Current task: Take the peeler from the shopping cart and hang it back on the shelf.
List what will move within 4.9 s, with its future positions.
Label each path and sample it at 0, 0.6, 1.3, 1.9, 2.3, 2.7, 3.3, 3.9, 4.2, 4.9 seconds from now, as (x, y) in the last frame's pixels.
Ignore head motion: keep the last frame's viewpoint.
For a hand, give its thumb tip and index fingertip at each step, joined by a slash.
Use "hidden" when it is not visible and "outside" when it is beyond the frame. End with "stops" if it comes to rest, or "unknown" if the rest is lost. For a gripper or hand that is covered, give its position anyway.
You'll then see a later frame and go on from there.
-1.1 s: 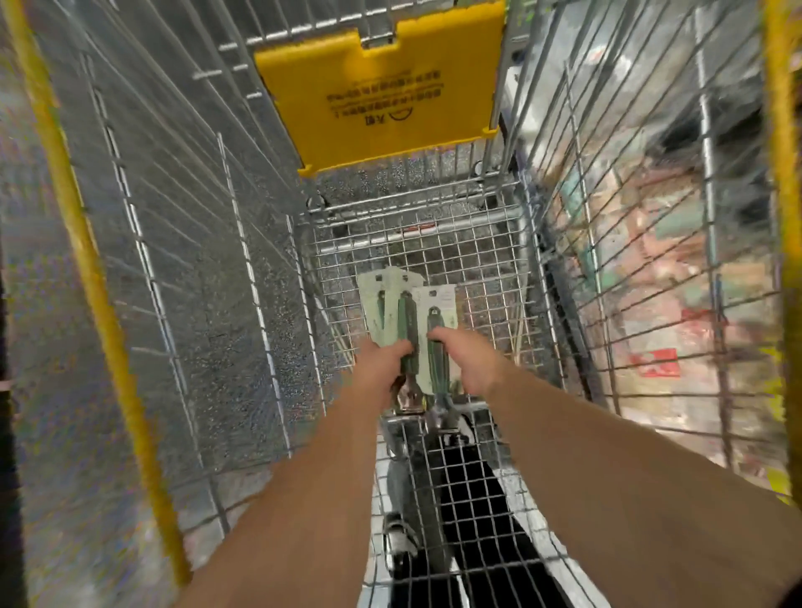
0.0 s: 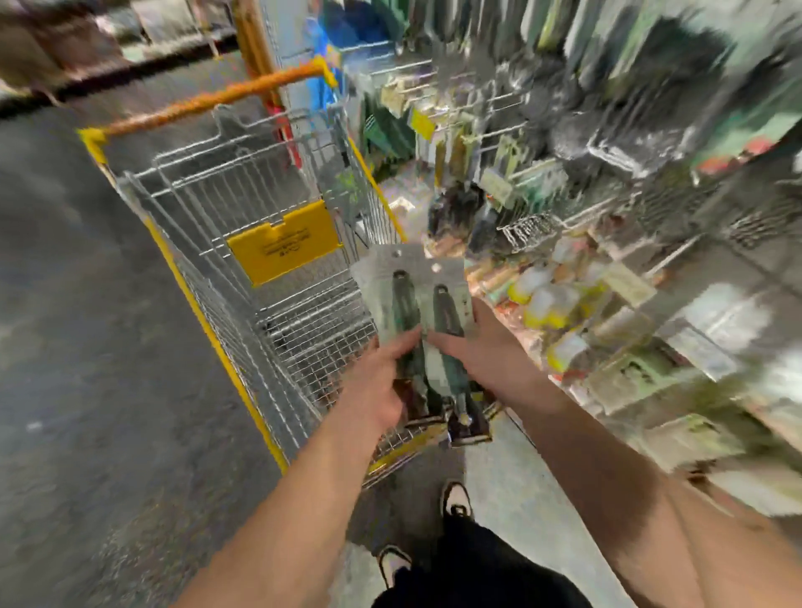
green peeler on card: (451, 351) outside hidden hidden hidden hidden hidden hidden hidden hidden
green peeler on card: (407, 328) outside hidden hidden hidden hidden hidden hidden hidden hidden
left hand: (430, 334)/(422, 330) outside unknown
right hand: (419, 332)/(438, 310) outside unknown

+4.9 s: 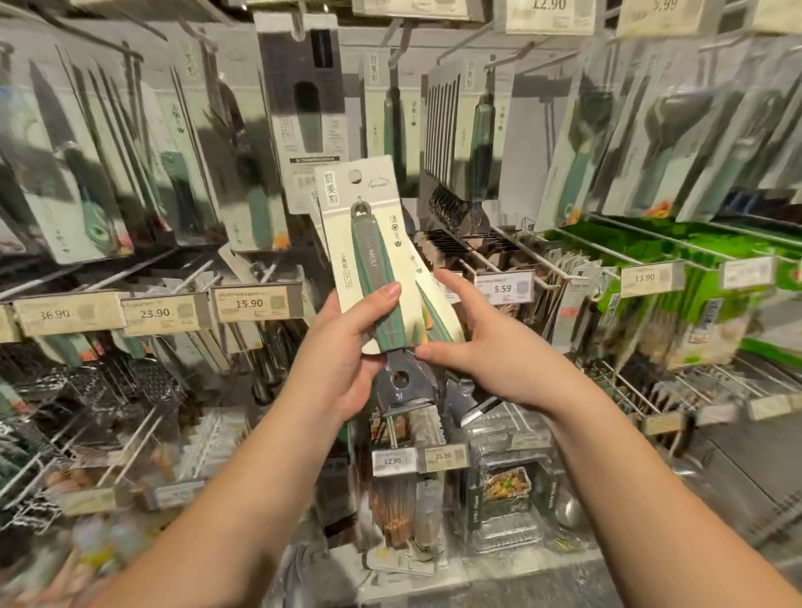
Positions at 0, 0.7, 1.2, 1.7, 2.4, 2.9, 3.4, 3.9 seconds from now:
green peeler on card: (432, 313) (513, 222) (532, 149) (506, 134) (483, 139) stops
green peeler on card: (377, 278) (386, 237) (403, 194) (381, 209) (357, 212) (348, 228) (387, 281) (403, 291)
left hand: (401, 292)/(394, 269) (410, 246)/(400, 230) (434, 200)/(426, 190) (410, 215)/(399, 206) (387, 216)/(375, 212) (374, 237)/(367, 221) (409, 294)/(390, 273) (409, 295)/(408, 281)
right hand: (407, 355)/(426, 263) (490, 240)/(531, 199) (512, 164)/(558, 134) (492, 164)/(514, 161) (472, 161)/(501, 153) (465, 182)/(506, 157) (376, 336)/(399, 270) (410, 327)/(412, 288)

